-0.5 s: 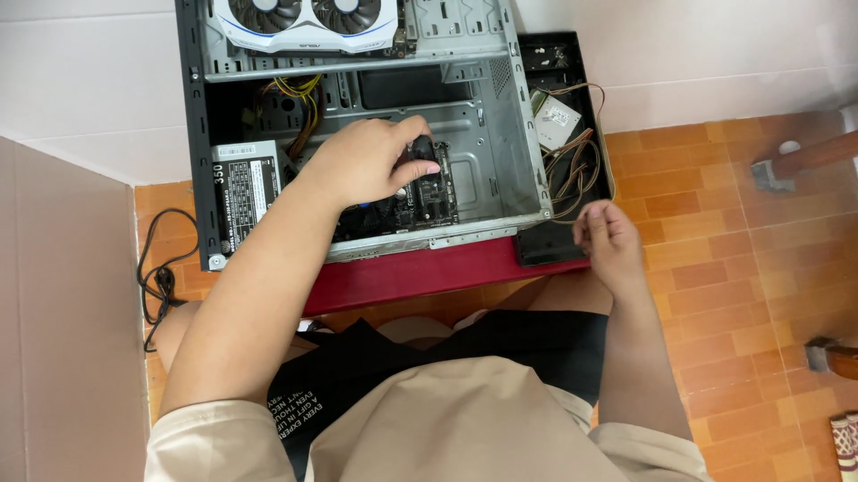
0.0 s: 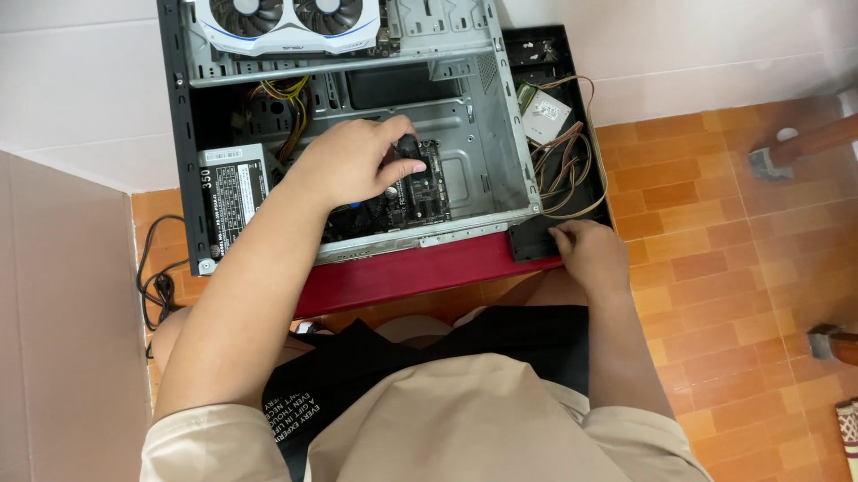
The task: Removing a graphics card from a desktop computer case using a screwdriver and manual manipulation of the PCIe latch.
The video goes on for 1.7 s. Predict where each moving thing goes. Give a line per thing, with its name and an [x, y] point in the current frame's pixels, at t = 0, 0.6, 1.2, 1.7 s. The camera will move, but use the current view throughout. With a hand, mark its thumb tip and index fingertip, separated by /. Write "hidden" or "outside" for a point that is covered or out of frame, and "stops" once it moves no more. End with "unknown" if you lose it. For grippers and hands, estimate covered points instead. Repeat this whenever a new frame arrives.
right hand: [557, 234]/[560, 232] [539, 212]/[555, 195] [537, 193]/[539, 219] [540, 207]/[534, 203]

